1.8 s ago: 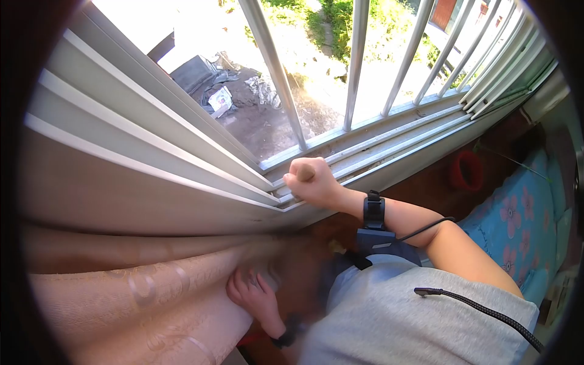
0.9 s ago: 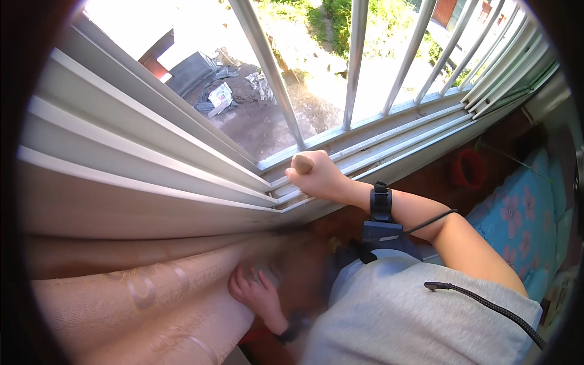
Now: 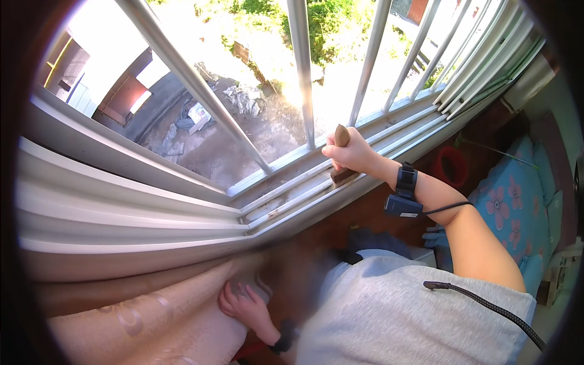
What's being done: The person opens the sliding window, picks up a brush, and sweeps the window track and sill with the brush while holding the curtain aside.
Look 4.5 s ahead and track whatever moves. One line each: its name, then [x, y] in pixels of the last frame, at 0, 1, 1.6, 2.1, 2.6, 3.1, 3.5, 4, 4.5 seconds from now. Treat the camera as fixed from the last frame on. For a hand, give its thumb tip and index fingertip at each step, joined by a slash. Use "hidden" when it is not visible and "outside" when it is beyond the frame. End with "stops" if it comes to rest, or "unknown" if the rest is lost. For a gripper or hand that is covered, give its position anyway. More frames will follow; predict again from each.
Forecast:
wooden-handled paintbrush: [342, 157] [253, 200] [337, 148] [244, 202] [238, 197] [247, 194] [270, 176] [284, 178] [276, 184]
peach patterned curtain: [155, 319] [148, 320] [148, 325] [144, 325] [149, 329] [147, 331] [148, 334] [144, 335] [152, 337]
left hand: [250, 286]/[242, 285] [259, 286]/[250, 283] [257, 290]/[248, 287] [259, 289]/[250, 286] [258, 292]/[248, 289] [260, 290]/[251, 286] [260, 292]/[251, 289] [257, 291]/[248, 288] [252, 297]/[244, 293]
right hand: [330, 144]/[343, 152] [240, 193]/[250, 198] [304, 141]/[315, 152] [239, 196]/[247, 197] [227, 189]/[238, 192] [230, 190]/[242, 195] [259, 186]/[260, 179] [269, 209]/[255, 203] [266, 214]/[263, 208]

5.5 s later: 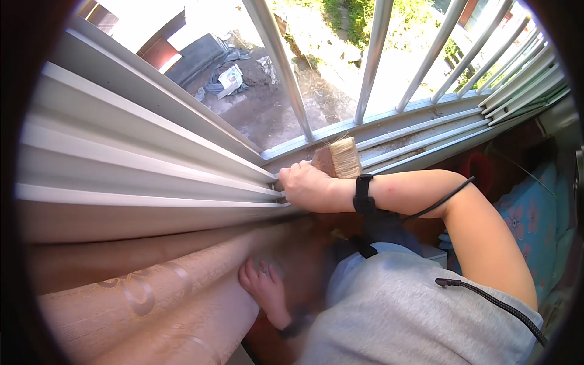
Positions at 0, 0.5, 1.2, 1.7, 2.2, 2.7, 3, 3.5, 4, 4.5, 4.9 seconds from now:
wooden-handled paintbrush: [324, 164] [326, 173] [330, 165] [336, 177] [337, 171] [347, 169] [324, 168] [323, 160] [329, 160] [336, 170] [336, 168]
peach patterned curtain: [160, 299] [152, 287] [153, 284] [153, 286] [155, 289] [158, 292] [160, 294] [162, 297] stops
right hand: [303, 189]/[302, 181] [302, 193]/[301, 182] [302, 192]/[304, 191] [305, 197]/[303, 195] [310, 195]/[309, 192] [316, 191]/[314, 188] [302, 196]/[301, 194] [307, 190]/[308, 189] stops

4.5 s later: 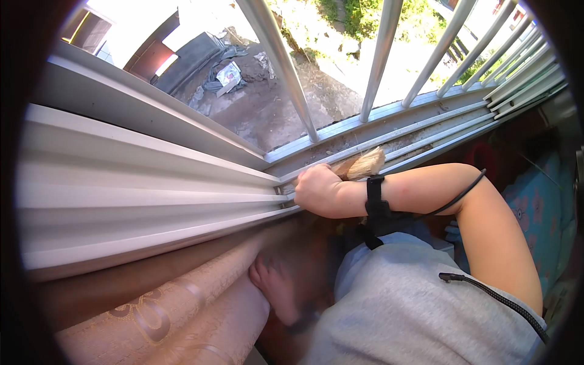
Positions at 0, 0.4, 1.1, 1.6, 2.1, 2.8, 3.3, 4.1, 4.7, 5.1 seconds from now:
wooden-handled paintbrush: [343, 170] [343, 168] [351, 165] [336, 185] [336, 186] [339, 177] [312, 148] [294, 169] stops
peach patterned curtain: [173, 310] [174, 308] [171, 318] [180, 320] [182, 321] [178, 320] [171, 313] [160, 306] [156, 312] [156, 320]
left hand: [284, 262]/[275, 257] [286, 263]/[277, 258] [284, 271]/[276, 266] [286, 266]/[278, 261] [285, 263]/[276, 258] [284, 262]/[275, 257] [284, 264]/[275, 258] [287, 268]/[277, 262] [283, 277]/[274, 270] [283, 260]/[271, 243]
right hand: [316, 197]/[313, 193] [314, 194]/[314, 192] [325, 192]/[324, 188] [319, 213]/[319, 208] [317, 211]/[312, 200] [321, 202]/[322, 197] [309, 148]/[304, 138] [295, 179]/[295, 171] [294, 182]/[289, 172] [296, 177]/[292, 170]

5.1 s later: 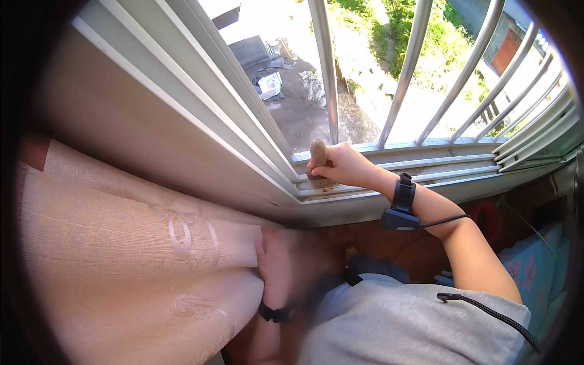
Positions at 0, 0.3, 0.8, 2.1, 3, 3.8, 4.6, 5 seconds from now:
wooden-handled paintbrush: [319, 166] [309, 167] [309, 169] [314, 165] [336, 165] [329, 169] [314, 163] [322, 168]
peach patterned curtain: [146, 260] [139, 254] [134, 244] [138, 222] [137, 231] stops
left hand: [282, 245]/[277, 227] [264, 249]/[258, 241] [251, 259]/[251, 257] [248, 262]/[248, 259] stops
right hand: [317, 170]/[316, 165] [303, 174]/[303, 168] [307, 174]/[306, 169] [307, 171]/[306, 166] [328, 170]/[326, 167] [326, 171]/[326, 169] [310, 167]/[310, 163] [317, 172]/[318, 167]

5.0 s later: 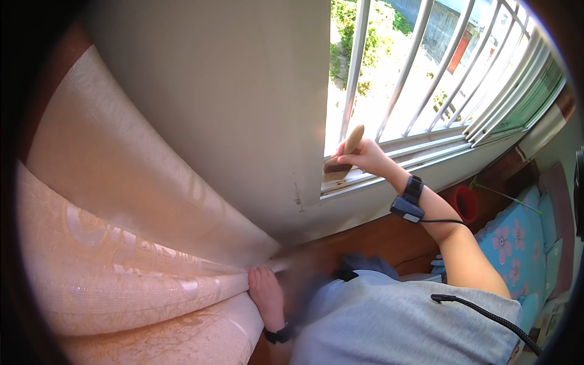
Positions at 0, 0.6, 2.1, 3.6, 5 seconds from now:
wooden-handled paintbrush: [345, 155] [348, 163] [343, 174] [371, 160] [338, 166]
peach patterned curtain: [137, 255] [137, 252] [143, 244] [145, 246] [149, 247]
right hand: [341, 159]/[340, 155] [346, 165]/[345, 161] [344, 178]/[343, 174] [369, 165]/[366, 160] [340, 171]/[338, 167]

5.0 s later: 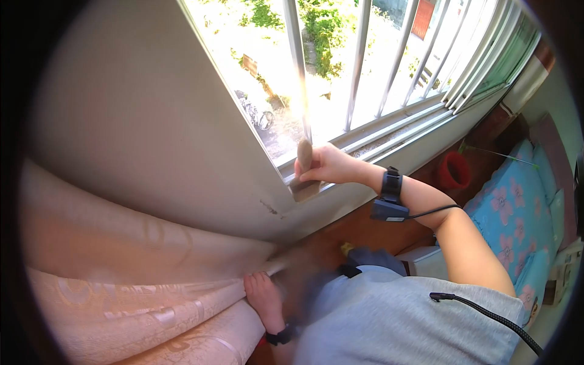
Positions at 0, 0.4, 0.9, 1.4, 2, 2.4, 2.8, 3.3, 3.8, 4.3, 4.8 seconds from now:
wooden-handled paintbrush: [305, 172] [345, 150] [352, 133] [351, 149] [330, 174] [327, 174] [327, 175] [328, 176] [324, 175] [328, 171] [339, 173]
peach patterned curtain: [146, 287] [147, 294] [161, 303] [168, 312] [191, 319] [197, 323] [195, 325] [202, 328] [216, 324] [221, 326] [226, 331]
left hand: [267, 278]/[266, 274] [270, 277]/[269, 273] [274, 279]/[272, 276] [278, 282]/[275, 280] [280, 282]/[276, 281] [278, 285]/[273, 284] [276, 286]/[272, 285] [281, 286]/[275, 284] [285, 286]/[278, 284] [283, 283]/[276, 281] [281, 282]/[273, 282]
right hand: [307, 177]/[305, 172] [344, 156]/[343, 150] [349, 134]/[347, 130] [339, 165]/[320, 166] [318, 192]/[314, 182] [324, 191]/[327, 184] [321, 191]/[321, 184] [324, 190]/[325, 184] [322, 189]/[326, 186] [327, 185]/[332, 181] [328, 187]/[313, 179]

